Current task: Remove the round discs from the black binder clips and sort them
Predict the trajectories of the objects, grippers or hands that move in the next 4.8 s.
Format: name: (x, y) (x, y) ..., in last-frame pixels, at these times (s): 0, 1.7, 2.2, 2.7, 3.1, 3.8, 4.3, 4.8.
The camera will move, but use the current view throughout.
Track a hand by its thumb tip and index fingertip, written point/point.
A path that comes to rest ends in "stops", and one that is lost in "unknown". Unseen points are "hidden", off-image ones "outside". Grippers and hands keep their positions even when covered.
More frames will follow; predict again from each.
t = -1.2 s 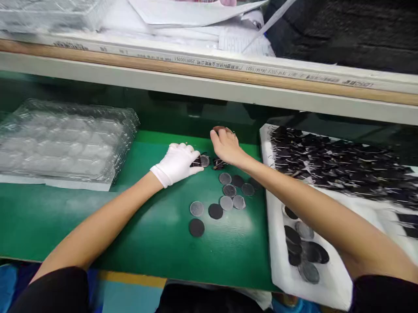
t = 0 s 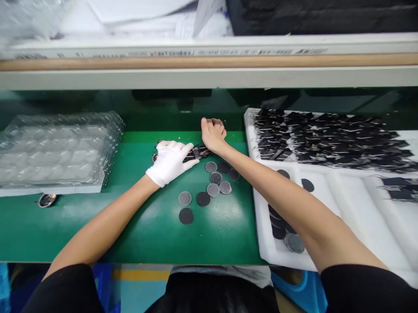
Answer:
round disc assembly clamped with binder clips: (199, 152) outside outside stops
round black and copper component: hidden (199, 149) (199, 149) (164, 165) (193, 157) (199, 157) hidden hidden
dark gray round disc: hidden (321, 214) (329, 221) (276, 185) (199, 158) (190, 157) hidden hidden
right hand: (206, 118)/(202, 120) outside (362, 234)/(347, 212) (273, 188)/(260, 174) (203, 161)/(199, 152) (209, 156)/(202, 149) (356, 308)/(328, 285) outside

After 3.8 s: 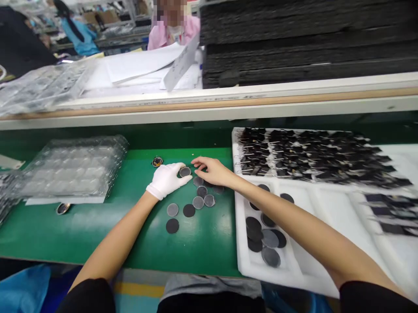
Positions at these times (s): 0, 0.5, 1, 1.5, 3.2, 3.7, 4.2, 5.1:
round black and copper component: (185, 173) hidden hidden hidden hidden hidden hidden outside
dark gray round disc: (185, 171) hidden hidden hidden hidden hidden hidden outside
left hand: (190, 176)/(185, 169) (174, 166)/(167, 154) unknown
right hand: (196, 172)/(189, 165) outside/(284, 294) outside outside outside outside outside unknown

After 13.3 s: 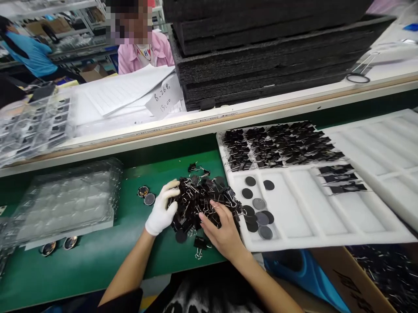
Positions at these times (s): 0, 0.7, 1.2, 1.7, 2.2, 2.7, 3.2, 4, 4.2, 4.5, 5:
round black and copper component: (150, 200) (150, 200) (149, 201) (148, 202) (151, 202) (183, 220) (244, 215) (243, 235) (244, 239) (245, 234) (249, 224)
dark gray round disc: (150, 199) (150, 199) (149, 200) (148, 202) (151, 201) (183, 219) (245, 214) (244, 234) (244, 238) (245, 235) (250, 224)
black binder clip: hidden hidden hidden hidden hidden hidden hidden (229, 234) (227, 233) (230, 229) (238, 226)
left hand: (174, 201)/(178, 194) (164, 200)/(172, 187) (154, 205)/(161, 190) (152, 208)/(150, 192) (155, 210)/(150, 196) (188, 222)/(179, 202) (194, 169)/(180, 175) (217, 230)/(204, 236) (222, 242)/(206, 244) (222, 235)/(205, 246) (230, 242)/(214, 252)
right hand: (207, 223)/(198, 215) (205, 230)/(198, 225) (186, 174)/(186, 174) (192, 170)/(188, 171) (183, 232)/(180, 235) (191, 224)/(186, 204) (250, 212)/(241, 204) (241, 242)/(236, 231) (242, 244)/(236, 235) (246, 232)/(239, 222) (248, 222)/(242, 212)

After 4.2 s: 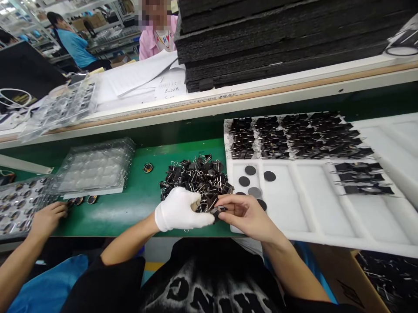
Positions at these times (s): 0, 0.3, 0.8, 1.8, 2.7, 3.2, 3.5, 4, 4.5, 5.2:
round black and copper component: (220, 210) (221, 205) (229, 199) (246, 203) (241, 204) (242, 213) (243, 219) (255, 203) (297, 231) (376, 195)
dark gray round disc: (220, 209) (221, 205) (229, 199) (246, 202) (241, 203) (242, 212) (243, 218) (256, 202) (298, 230) (376, 195)
black binder clip: (210, 207) (212, 203) (221, 202) (241, 211) hidden hidden hidden (265, 204) (317, 234) (394, 196)
black binder clip: hidden hidden hidden (194, 155) (219, 201) (226, 214) (229, 219) (245, 201) (281, 228) (358, 194)
left hand: (205, 213)/(188, 211) (205, 206)/(187, 211) (210, 214)/(195, 220) (196, 151)/(186, 158) (211, 207)/(190, 208) (216, 219)/(196, 218) (219, 224)/(198, 221) (248, 201)/(231, 216) (277, 234)/(262, 226) (275, 231)/(280, 232)
right hand: (218, 214)/(215, 206) (222, 203)/(220, 196) (228, 197)/(226, 190) (243, 200)/(238, 195) (233, 208)/(229, 202) (234, 220)/(226, 207) (236, 225)/(225, 209) (252, 214)/(251, 201) (303, 242)/(294, 227) (385, 197)/(372, 192)

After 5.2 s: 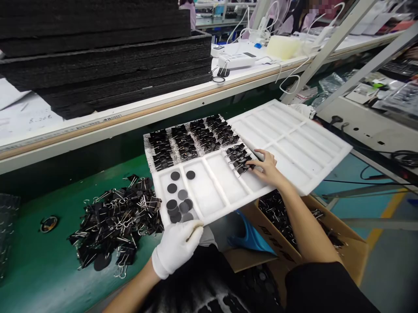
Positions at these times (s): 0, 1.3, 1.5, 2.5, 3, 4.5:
round black and copper component: (247, 167) (237, 175) stops
dark gray round disc: (247, 167) (237, 175) stops
black binder clip: (252, 164) (241, 174) stops
black binder clip: (241, 170) (232, 177) stops
round black and copper component: (48, 224) (43, 230) (96, 242) (136, 253) (114, 246) (99, 258)
dark gray round disc: (182, 194) (159, 195) (104, 246) (140, 251) (118, 244) (104, 254)
black binder clip: hidden hidden hidden (112, 205) (116, 229) (86, 250)
left hand: (197, 227)/(203, 226) (62, 227)/(52, 223) (104, 240)/(95, 232) (117, 206)/(107, 212) (100, 233)/(103, 241) (35, 238)/(96, 225)
right hand: (249, 167)/(245, 165) (155, 197)/(154, 194) (104, 245)/(107, 238) (135, 252)/(138, 248) (112, 252)/(111, 244) (108, 259)/(88, 257)

